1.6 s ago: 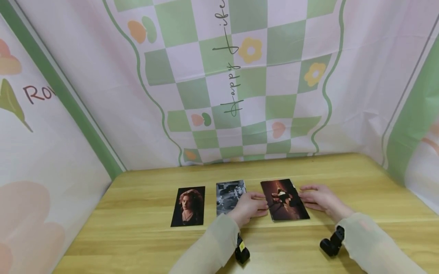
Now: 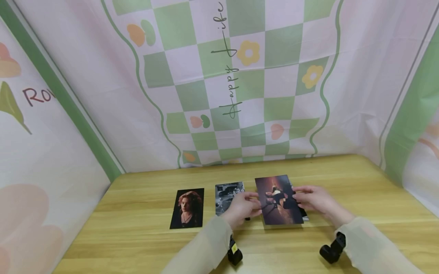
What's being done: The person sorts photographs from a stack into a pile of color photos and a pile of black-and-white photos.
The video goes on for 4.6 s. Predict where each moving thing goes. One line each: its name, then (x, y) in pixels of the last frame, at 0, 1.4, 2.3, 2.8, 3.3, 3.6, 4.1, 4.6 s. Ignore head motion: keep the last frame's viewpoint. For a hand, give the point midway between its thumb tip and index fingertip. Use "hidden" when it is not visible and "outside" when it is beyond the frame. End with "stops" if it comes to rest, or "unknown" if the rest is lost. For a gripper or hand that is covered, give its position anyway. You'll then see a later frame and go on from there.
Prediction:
dark reddish color photo of figures: (279, 199) (224, 203) (192, 204) (189, 205) stops
left hand: (269, 199) (216, 201) (185, 205) stops
right hand: (302, 193) (248, 197) (216, 197) (214, 199) (212, 200) (212, 202) (212, 203) (212, 199)

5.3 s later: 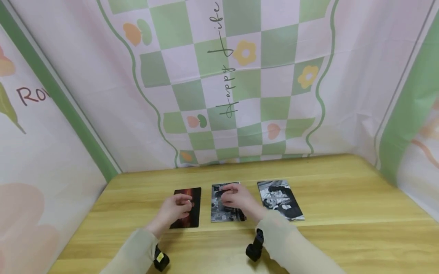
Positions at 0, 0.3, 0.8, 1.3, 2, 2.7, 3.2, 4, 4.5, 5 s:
left hand: (201, 202) (217, 200) (242, 201) (257, 201) (268, 200) (271, 201) stops
right hand: (231, 193) (242, 195) (262, 194) (286, 189) (303, 188) stops

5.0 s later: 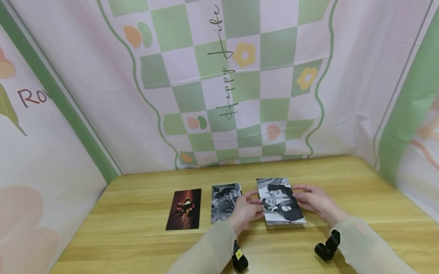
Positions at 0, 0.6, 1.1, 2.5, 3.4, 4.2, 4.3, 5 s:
black-and-white photo with striped clothing: (279, 200) (266, 202) (253, 203) (228, 201) stops
left hand: (271, 199) (258, 198) (246, 199) (222, 199) (223, 201) (222, 199) (222, 198) (231, 195)
right hand: (301, 192) (288, 194) (276, 192) (251, 192) (249, 194) (251, 193) (251, 192) (260, 188)

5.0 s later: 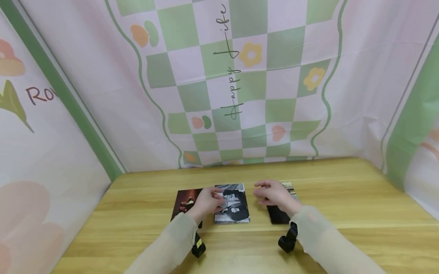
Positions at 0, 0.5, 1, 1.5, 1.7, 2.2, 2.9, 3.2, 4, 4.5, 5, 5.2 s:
color photo of a scene with blue sky: (284, 202) (284, 202) (284, 202) (284, 202) (284, 202) (284, 202) (284, 203) (284, 203) (283, 201) (282, 199) (278, 200) (273, 201)
left hand: (234, 196) (247, 191) (260, 193) (271, 198) (274, 200) (277, 203) (278, 203) (277, 203) (275, 202) (274, 201) (269, 200) (265, 200)
right hand: (264, 189) (279, 188) (296, 187) (306, 193) (308, 194) (308, 196) (307, 197) (307, 197) (309, 195) (307, 194) (301, 197) (298, 199)

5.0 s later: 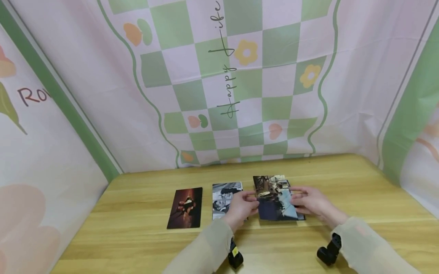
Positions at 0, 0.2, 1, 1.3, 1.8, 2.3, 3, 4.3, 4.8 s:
color photo of a scene with blue sky: (275, 198) (270, 199) (250, 200) (241, 199) (225, 200) (209, 202) (191, 205) (186, 207) (185, 208)
left hand: (267, 198) (263, 198) (243, 200) (234, 199) (218, 199) (201, 203) (185, 207) (180, 210) (180, 210)
right hand: (299, 195) (295, 196) (273, 196) (263, 196) (248, 196) (231, 196) (216, 199) (211, 203) (211, 203)

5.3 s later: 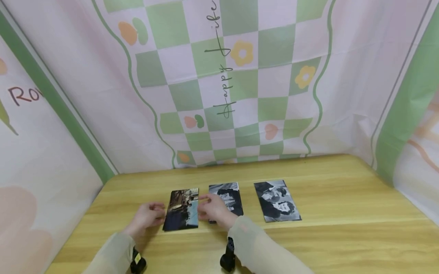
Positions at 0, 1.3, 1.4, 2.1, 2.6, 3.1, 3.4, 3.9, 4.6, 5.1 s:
left hand: (173, 209) (217, 196) (224, 196) (251, 199) (260, 199) (265, 200) stops
right hand: (207, 203) (239, 194) (243, 194) (273, 189) (293, 189) (301, 190) stops

